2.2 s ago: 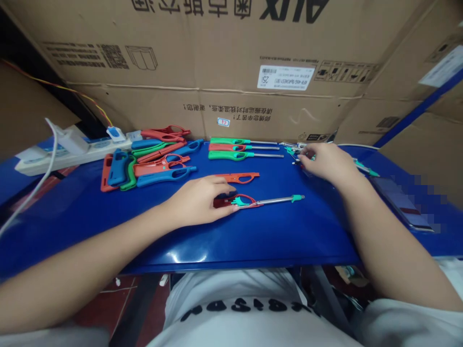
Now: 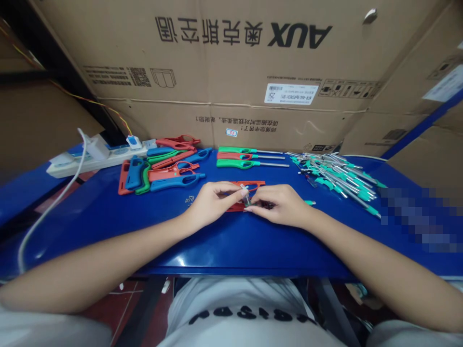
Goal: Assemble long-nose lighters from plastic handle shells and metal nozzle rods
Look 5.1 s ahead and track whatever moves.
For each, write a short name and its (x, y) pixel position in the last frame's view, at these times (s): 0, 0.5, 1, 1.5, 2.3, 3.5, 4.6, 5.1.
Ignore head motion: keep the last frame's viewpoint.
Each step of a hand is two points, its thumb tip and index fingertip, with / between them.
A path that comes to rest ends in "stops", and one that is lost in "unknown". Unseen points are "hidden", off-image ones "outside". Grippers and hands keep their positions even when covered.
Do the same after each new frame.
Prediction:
small clear gas tank with white valve: (244, 193) (230, 179) (237, 186) (239, 195) (239, 197) stops
left hand: (250, 193)/(249, 197) (235, 173)/(230, 187) (245, 188)/(237, 192) (248, 199)/(251, 195) (249, 200)/(252, 198) stops
right hand: (248, 210)/(252, 209) (250, 206)/(249, 208) (250, 199)/(253, 197) (252, 202)/(250, 203) (254, 193)/(255, 197) stops

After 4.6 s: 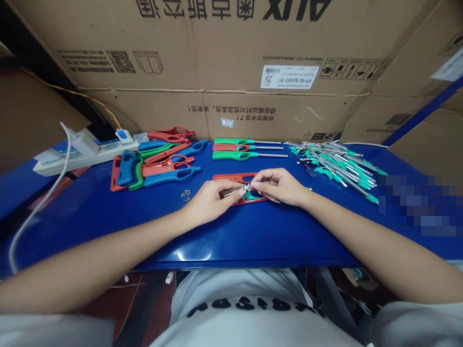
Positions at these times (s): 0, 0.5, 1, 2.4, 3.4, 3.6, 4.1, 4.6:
small clear gas tank with white valve: (236, 191) (237, 192) (241, 192) (241, 191) (239, 194) (239, 194) (242, 198) (241, 198)
left hand: (247, 194)/(249, 191) (247, 194)/(250, 192) (247, 196)/(252, 195) (249, 194)/(250, 194) (239, 195)/(241, 195) (241, 197)/(240, 196) (242, 196)/(242, 200) (244, 204)/(241, 202)
right hand: (251, 185)/(252, 188) (249, 185)/(251, 189) (246, 190)/(252, 193) (249, 186)/(255, 190) (256, 176)/(252, 169) (254, 178)/(250, 173) (252, 183)/(247, 177) (251, 184)/(246, 180)

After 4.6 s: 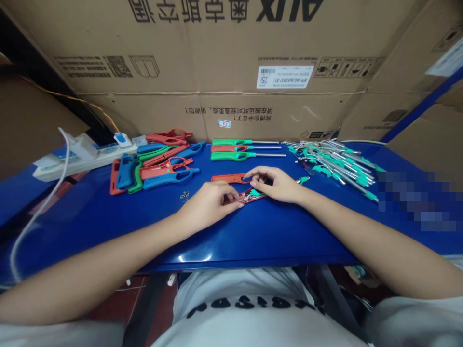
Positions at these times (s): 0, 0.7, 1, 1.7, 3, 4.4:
left hand: (242, 204)/(239, 202) (242, 202)/(244, 204) (242, 202)/(245, 200) (240, 200)/(242, 200) (238, 200)/(236, 202) (239, 214)/(254, 202)
right hand: (249, 184)/(245, 180) (246, 194)/(243, 184) (246, 195)/(243, 183) (245, 196)/(242, 184) (252, 183)/(248, 182) (264, 195)/(259, 198)

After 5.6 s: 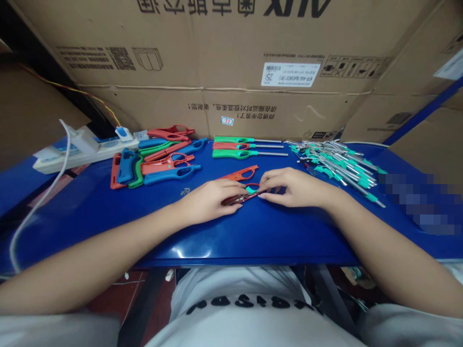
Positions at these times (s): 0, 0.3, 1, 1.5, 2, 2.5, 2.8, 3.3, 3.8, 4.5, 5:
red lighter body with metal nozzle rod: (248, 196) (249, 190) (248, 192) (248, 192) (247, 194) (247, 195) (246, 194) (245, 189) (246, 179) (247, 178) (247, 182)
orange-red handle shell half: (239, 174) (238, 175) (237, 176) (243, 170) (243, 185) (242, 191) (241, 191) (241, 187) (242, 177) (242, 176) (243, 181)
left hand: (241, 206)/(251, 197) (230, 181)/(239, 177) (225, 183)/(227, 183) (230, 174)/(232, 176) (239, 194)/(241, 182) (233, 199)/(236, 190) (233, 198)/(237, 191) (235, 193)/(236, 188) (235, 182)/(232, 183) (236, 184)/(240, 174) (239, 189)/(243, 179)
right hand: (264, 197)/(257, 199) (272, 180)/(261, 180) (271, 193)/(273, 196) (262, 184)/(251, 162) (254, 196)/(249, 183) (251, 201)/(244, 184) (252, 198)/(245, 186) (256, 193)/(252, 187) (259, 184)/(251, 167) (261, 180)/(254, 175) (260, 182)/(259, 184)

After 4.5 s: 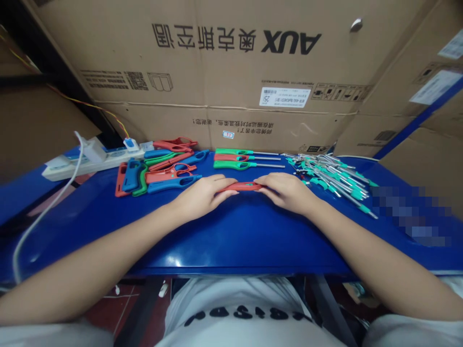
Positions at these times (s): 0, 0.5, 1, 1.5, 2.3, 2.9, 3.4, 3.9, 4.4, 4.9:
red lighter body with metal nozzle rod: (246, 188) (246, 192) (239, 181) (246, 193) (245, 198) (246, 201) (245, 196) (246, 198) (251, 197) (251, 196)
orange-red handle shell half: (242, 186) (243, 191) (234, 181) (240, 193) (240, 197) (241, 201) (240, 196) (238, 198) (242, 196) (242, 196)
left hand: (236, 194)/(240, 185) (239, 199)/(242, 189) (230, 187)/(228, 187) (239, 197)/(241, 196) (238, 203)/(241, 199) (238, 207)/(239, 205) (241, 203)/(242, 200) (239, 205)/(242, 189) (230, 202)/(234, 192) (232, 202)/(236, 192)
right hand: (260, 191)/(253, 186) (258, 192)/(258, 194) (274, 178)/(272, 169) (256, 194)/(257, 192) (254, 200)/(253, 199) (256, 201)/(253, 203) (255, 198)/(251, 196) (257, 198)/(259, 197) (280, 180)/(277, 181) (303, 182)/(307, 182)

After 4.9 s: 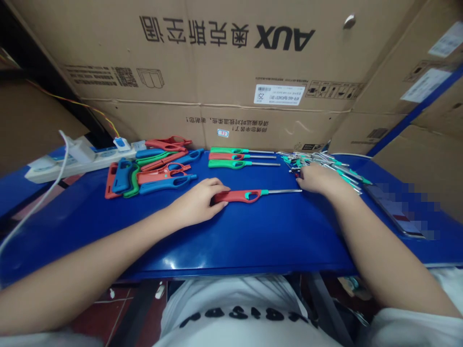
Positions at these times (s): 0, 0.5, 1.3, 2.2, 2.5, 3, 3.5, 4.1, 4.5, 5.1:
red lighter body with metal nozzle rod: (246, 196) (254, 202) (267, 194) (250, 200) (250, 200) (250, 200) (250, 200) (240, 204) stops
orange-red handle shell half: (237, 196) (248, 202) hidden (245, 201) (245, 201) (245, 201) (246, 200) (237, 203) stops
small purple-handled screwdriver: (298, 173) (250, 163) (205, 190) (244, 160) (250, 159) (249, 160) (241, 172) (232, 181) stops
left hand: (227, 202)/(232, 191) (232, 214)/(247, 200) (231, 212)/(247, 207) (238, 197)/(236, 180) (231, 183)/(229, 181) (234, 187)/(232, 188) (240, 206)/(238, 206) (234, 212)/(238, 203) (236, 212)/(238, 205) (237, 215)/(235, 210)
right hand: (299, 180)/(303, 180) (250, 165)/(250, 163) (210, 187)/(208, 186) (255, 148)/(253, 149) (259, 144)/(258, 149) (252, 141)/(256, 148) (232, 173)/(229, 157) (232, 175)/(222, 159) (230, 179)/(217, 166) (228, 178)/(218, 167)

